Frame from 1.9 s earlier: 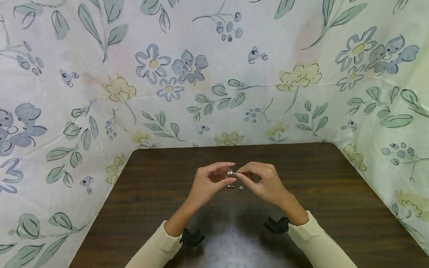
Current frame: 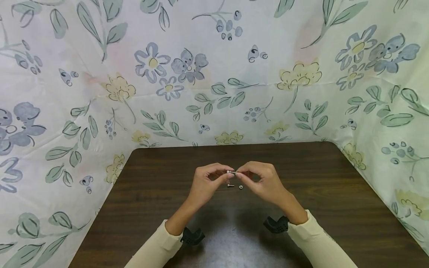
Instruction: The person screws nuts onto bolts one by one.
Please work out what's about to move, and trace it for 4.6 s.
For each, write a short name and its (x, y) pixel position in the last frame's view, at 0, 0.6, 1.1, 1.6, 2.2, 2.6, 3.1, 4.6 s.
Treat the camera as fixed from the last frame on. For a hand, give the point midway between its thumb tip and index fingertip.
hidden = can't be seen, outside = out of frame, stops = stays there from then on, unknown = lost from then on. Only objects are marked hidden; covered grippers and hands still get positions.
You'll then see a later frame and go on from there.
silver bolt with nut: (231, 172) (231, 172) (231, 173) (231, 173) (229, 174) (228, 186) (230, 203) (231, 208)
left hand: (232, 175) (233, 174) (232, 176) (232, 174) (227, 175) (227, 187) (229, 204) (230, 200)
right hand: (236, 176) (237, 176) (236, 177) (236, 176) (234, 178) (233, 190) (234, 206) (237, 201)

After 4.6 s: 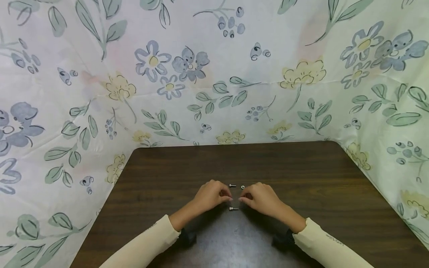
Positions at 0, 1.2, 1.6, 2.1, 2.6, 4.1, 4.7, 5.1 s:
silver bolt: (233, 186) (232, 184) (226, 186) (225, 178) (227, 178) (228, 168) (232, 164) (233, 166)
silver hex nut: (243, 187) (243, 187) (243, 187) (243, 187) (242, 188) (241, 165) (238, 164) (236, 167)
left hand: (232, 201) (230, 186) (227, 186) (226, 179) (226, 179) (227, 170) stops
right hand: (240, 202) (246, 188) (243, 190) (241, 189) (241, 189) (242, 167) (238, 164) (236, 169)

